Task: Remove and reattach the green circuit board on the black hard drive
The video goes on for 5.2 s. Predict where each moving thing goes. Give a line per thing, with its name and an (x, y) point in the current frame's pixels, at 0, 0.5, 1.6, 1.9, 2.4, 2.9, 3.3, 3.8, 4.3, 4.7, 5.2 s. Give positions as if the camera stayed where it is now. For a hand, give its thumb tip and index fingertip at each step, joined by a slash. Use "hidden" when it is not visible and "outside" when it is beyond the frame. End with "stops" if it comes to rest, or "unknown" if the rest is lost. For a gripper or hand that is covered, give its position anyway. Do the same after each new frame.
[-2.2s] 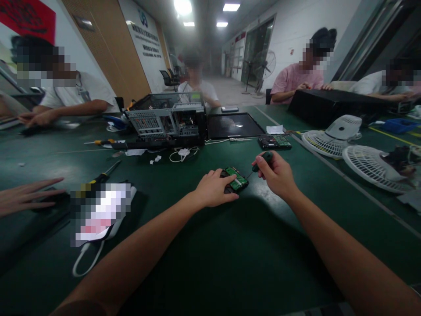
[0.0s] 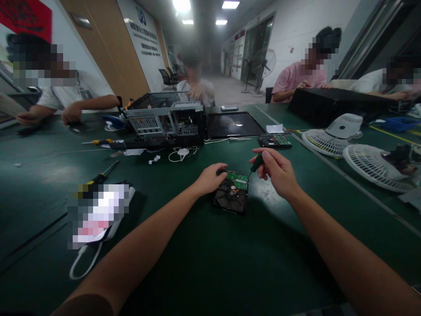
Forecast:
black hard drive with green circuit board: (232, 191) (239, 194) (239, 194) (239, 194) (239, 194) (239, 194) (239, 194) (239, 193) (239, 194) (242, 189) (242, 188)
right hand: (264, 152)/(254, 151) (261, 154)/(252, 153) (262, 154)/(257, 160) (269, 149)/(255, 153) (261, 155)/(251, 156) (264, 153)/(256, 158) (268, 151)/(253, 154) (266, 151)/(254, 159) (263, 153)/(259, 160) (261, 154)/(254, 153) (263, 154)/(256, 158)

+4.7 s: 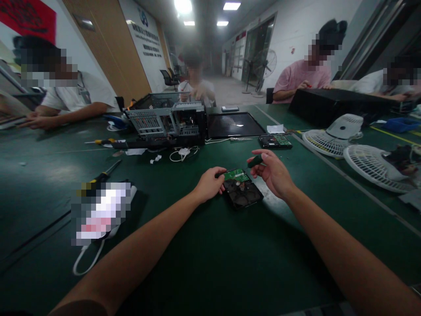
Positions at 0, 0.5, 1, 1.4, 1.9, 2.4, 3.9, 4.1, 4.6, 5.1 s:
green-handled screwdriver: (254, 162) (254, 163) (254, 163) (254, 162) (250, 157) (248, 153) (248, 157) stops
right hand: (262, 154)/(255, 153) (263, 153)/(256, 158) (262, 154)/(251, 156) (263, 152)/(252, 152) (253, 143)/(244, 147) (249, 139)/(242, 144) (251, 146)/(245, 151) (250, 146)/(246, 152) (250, 146)/(245, 152) (251, 144)/(246, 148)

